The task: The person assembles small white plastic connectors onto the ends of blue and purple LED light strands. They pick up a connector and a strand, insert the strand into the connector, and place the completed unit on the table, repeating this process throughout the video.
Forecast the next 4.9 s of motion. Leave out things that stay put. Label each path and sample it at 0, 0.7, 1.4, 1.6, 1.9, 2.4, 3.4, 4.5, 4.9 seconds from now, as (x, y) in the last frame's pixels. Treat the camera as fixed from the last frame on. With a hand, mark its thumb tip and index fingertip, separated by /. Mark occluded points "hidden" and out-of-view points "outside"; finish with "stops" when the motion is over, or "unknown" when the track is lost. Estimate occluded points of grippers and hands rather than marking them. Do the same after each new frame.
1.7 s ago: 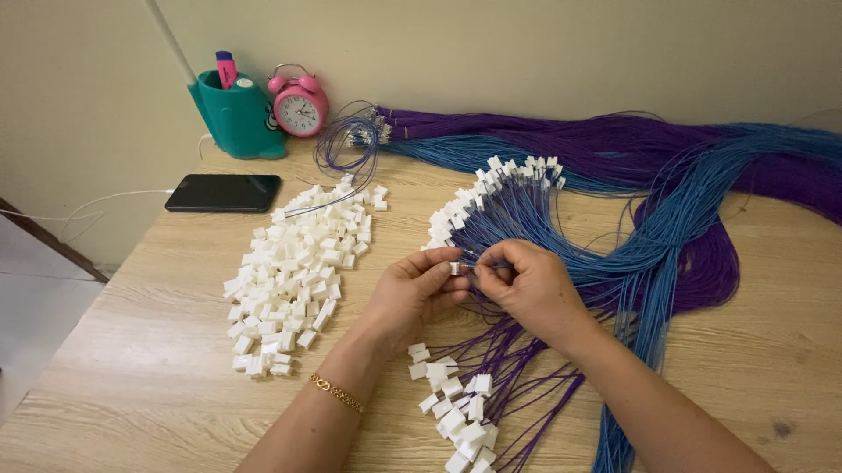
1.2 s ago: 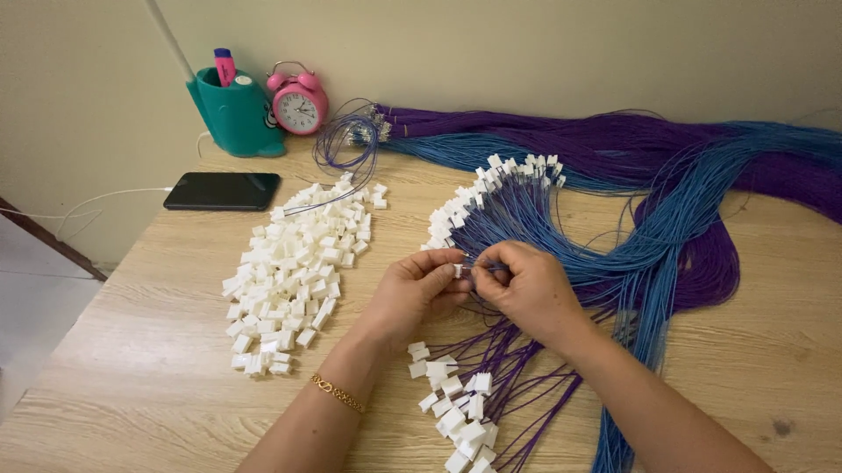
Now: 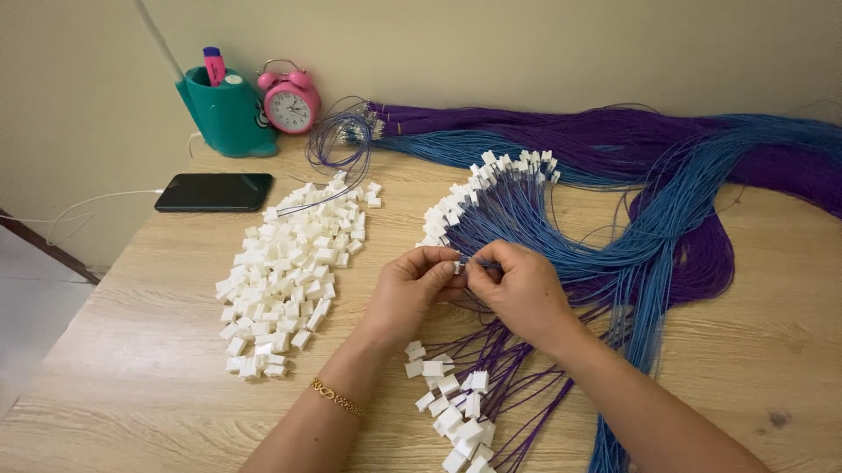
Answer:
white connector on purple wire: (457, 267) (456, 270) (455, 268) (456, 270) (458, 270) (438, 257) (423, 262) (423, 262) hidden
white connector on purple wire: (413, 347) (413, 347) (413, 347) (413, 347) (413, 347) (413, 347) (420, 351) (407, 303) (423, 283)
white connector on purple wire: (417, 353) (417, 353) (417, 353) (417, 353) (417, 353) (417, 353) hidden (419, 315) (417, 312)
few thin blue wires: (474, 261) (476, 265) (478, 265) (477, 268) (476, 266) (452, 270) (450, 281) (452, 274) (452, 270)
left hand: (449, 266)/(454, 256) (450, 266)/(455, 257) (450, 266)/(455, 257) (453, 269)/(457, 259) (453, 268)/(457, 260) (432, 260)/(435, 248) (412, 355)/(418, 341) (402, 317)/(422, 306) (421, 285)/(443, 277)
right hand: (469, 265)/(475, 269) (471, 269)/(474, 271) (473, 269)/(474, 269) (469, 272)/(473, 271) (468, 268)/(468, 270) (458, 286)/(449, 270) (461, 288)/(454, 288) (464, 277)/(457, 279) (462, 273)/(458, 277)

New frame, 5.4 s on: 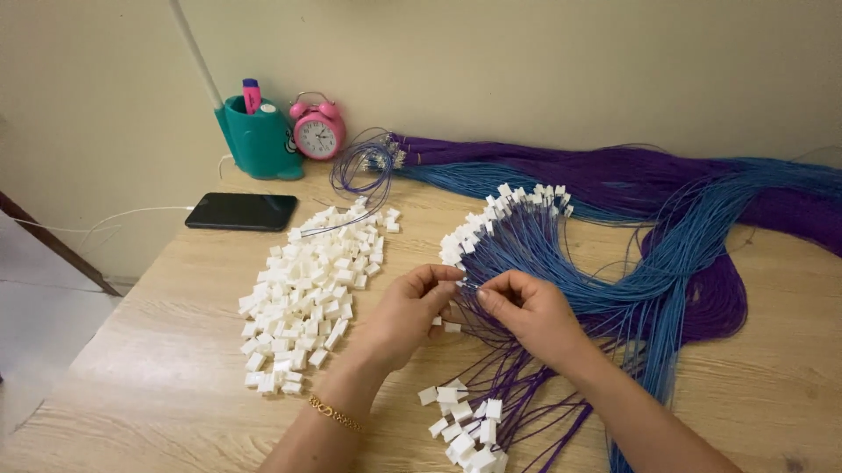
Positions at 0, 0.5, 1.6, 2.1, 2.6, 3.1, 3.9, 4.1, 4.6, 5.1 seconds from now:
white connector on purple wire: (454, 284) hidden (465, 294) (466, 296) (468, 295) (472, 296) (459, 270) hidden hidden hidden
white connector on purple wire: (437, 321) (441, 324) (444, 318) (448, 318) (450, 318) (451, 320) hidden hidden hidden (462, 286)
few thin blue wires: (476, 288) (475, 285) (483, 291) (482, 295) (484, 294) (485, 295) (497, 266) (486, 276) (477, 288) (483, 289)
left hand: (452, 287)/(462, 277) (466, 290)/(468, 286) (459, 283)/(471, 277) (464, 286)/(474, 280) (466, 287)/(474, 282) (469, 285)/(473, 283) (454, 281)/(454, 269) (466, 282)/(466, 269) (467, 286)/(472, 288) (454, 277)/(465, 274)
right hand: (483, 294)/(481, 295) (483, 293)/(480, 289) (487, 298)/(489, 294) (486, 298)/(487, 298) (487, 297)/(490, 299) (485, 298)/(488, 299) (509, 272)/(502, 255) (496, 280)/(489, 275) (489, 291)/(476, 288) (490, 293)/(488, 296)

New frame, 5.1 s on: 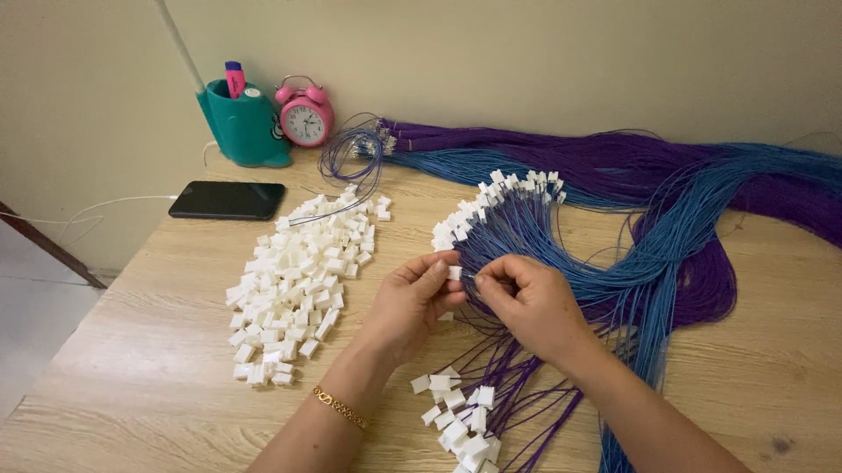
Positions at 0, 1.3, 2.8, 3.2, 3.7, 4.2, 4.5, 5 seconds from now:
white connector on purple wire: (446, 317) (446, 317) hidden (463, 311) (450, 286) hidden hidden hidden
white connector on purple wire: hidden hidden hidden (440, 316) (429, 289) (430, 291) (429, 293) hidden
few thin blue wires: (475, 276) (478, 280) (480, 307) hidden hidden hidden hidden hidden
few thin blue wires: hidden hidden hidden hidden hidden (613, 387) (615, 373) (574, 302)
left hand: (445, 264)/(457, 261) (454, 272)/(463, 265) (473, 301)/(483, 302) (452, 268)/(483, 291) (459, 290)/(460, 286) (466, 290)/(466, 286) stops
right hand: (482, 280)/(479, 283) (483, 282)/(483, 285) (487, 370)/(487, 365) (485, 319)/(482, 327) (501, 293)/(491, 289) (621, 397)/(598, 400) (617, 394)/(612, 400) (588, 311)/(581, 309)

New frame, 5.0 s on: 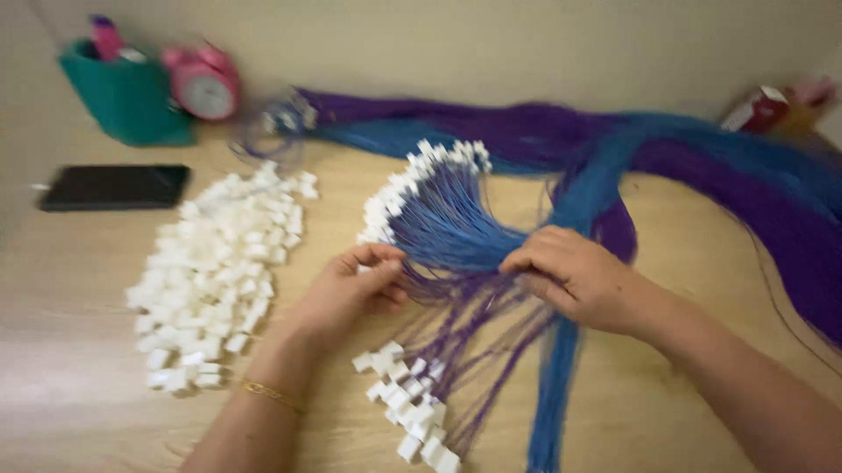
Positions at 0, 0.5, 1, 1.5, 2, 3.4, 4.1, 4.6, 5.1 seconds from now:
few thin blue wires: (503, 269) (407, 235) (400, 253) (413, 247) (413, 256) (409, 255) (408, 253) (409, 240) (397, 246)
left hand: (398, 267)/(402, 260) (388, 257)/(394, 253) (387, 252)/(390, 248) (380, 252)/(391, 249) (379, 252)/(390, 248) (384, 257)/(391, 251) (386, 258)/(392, 251) (385, 256)/(391, 252) (386, 244)/(388, 235)
right hand: (515, 276)/(509, 275) (412, 239)/(410, 246) (410, 260)/(406, 258) (419, 247)/(418, 250) (416, 260)/(421, 267) (415, 257)/(415, 263) (410, 262)/(415, 271) (415, 244)/(409, 248) (411, 250)/(405, 251)

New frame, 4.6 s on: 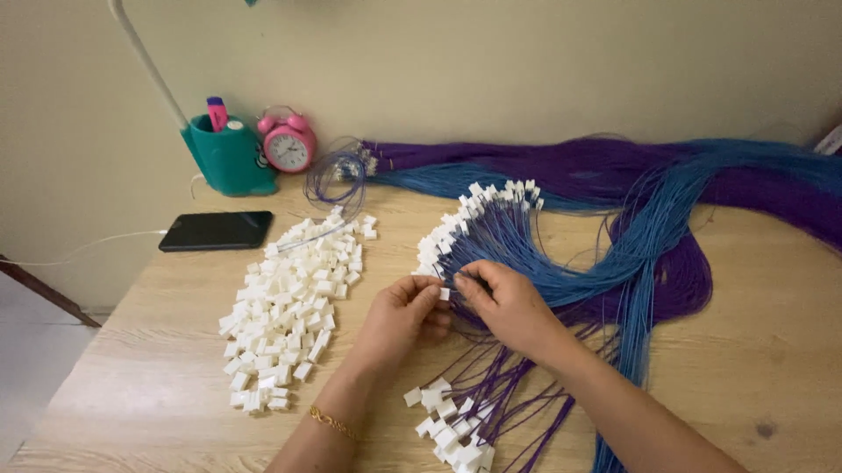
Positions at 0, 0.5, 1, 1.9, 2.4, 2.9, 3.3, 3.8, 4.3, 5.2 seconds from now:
white connector on purple wire: (443, 293) hidden hidden (434, 281) (434, 282) (435, 283) (439, 283) (444, 288) (422, 286) hidden
white connector on purple wire: (412, 397) (412, 397) (412, 397) (412, 397) (412, 397) (412, 397) (412, 397) (412, 397) (412, 397) (399, 349)
few thin blue wires: (457, 275) (446, 280) (456, 275) (455, 287) (456, 286) (457, 286) (457, 284) (459, 285) (468, 256) (443, 300)
left hand: (435, 289)/(441, 285) (435, 278)/(437, 269) (437, 279)/(444, 282) (420, 275)/(435, 272) (420, 276)/(434, 273) (421, 276)/(435, 272) (426, 278)/(438, 275) (434, 283)/(443, 280) (419, 280)/(422, 276) (399, 364)/(406, 347)
right hand: (462, 279)/(457, 282) (459, 284)/(454, 285) (461, 280)/(458, 278) (462, 291)/(463, 297) (465, 292)/(465, 298) (464, 292)/(467, 297) (461, 290)/(464, 293) (459, 286)/(462, 293) (482, 261)/(471, 268) (447, 300)/(447, 315)

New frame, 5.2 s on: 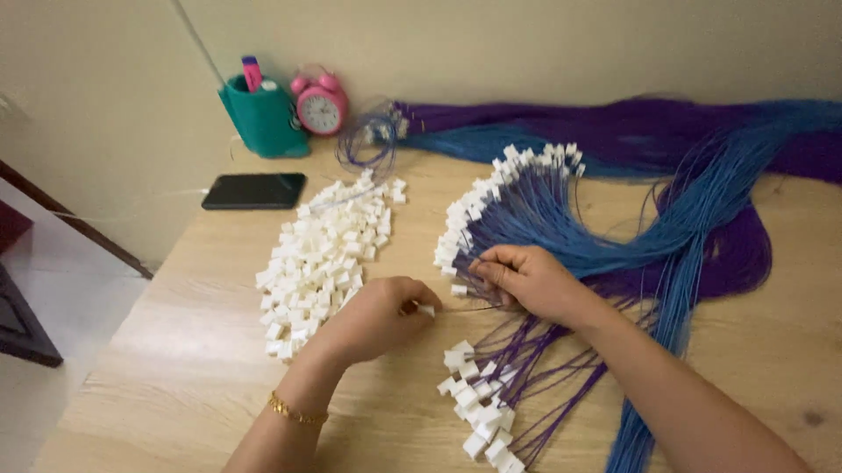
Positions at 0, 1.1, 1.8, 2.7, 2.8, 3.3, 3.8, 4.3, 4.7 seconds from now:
white connector on purple wire: (426, 310) (444, 259) (447, 260) (449, 262) (449, 260) (454, 256) (460, 251) stops
left hand: (425, 324)/(433, 309) (465, 254)/(465, 253) (466, 257)/(468, 256) (469, 254)/(471, 257) (469, 255)/(472, 254) (445, 248)/(455, 239) (450, 246)/(460, 240) (450, 246)/(462, 248) (453, 248)/(462, 250)
right hand: (476, 265)/(476, 281) (485, 255)/(479, 260) (486, 254)/(482, 266) (484, 259)/(481, 258) (486, 256)/(483, 255) (496, 259)/(495, 269) stops

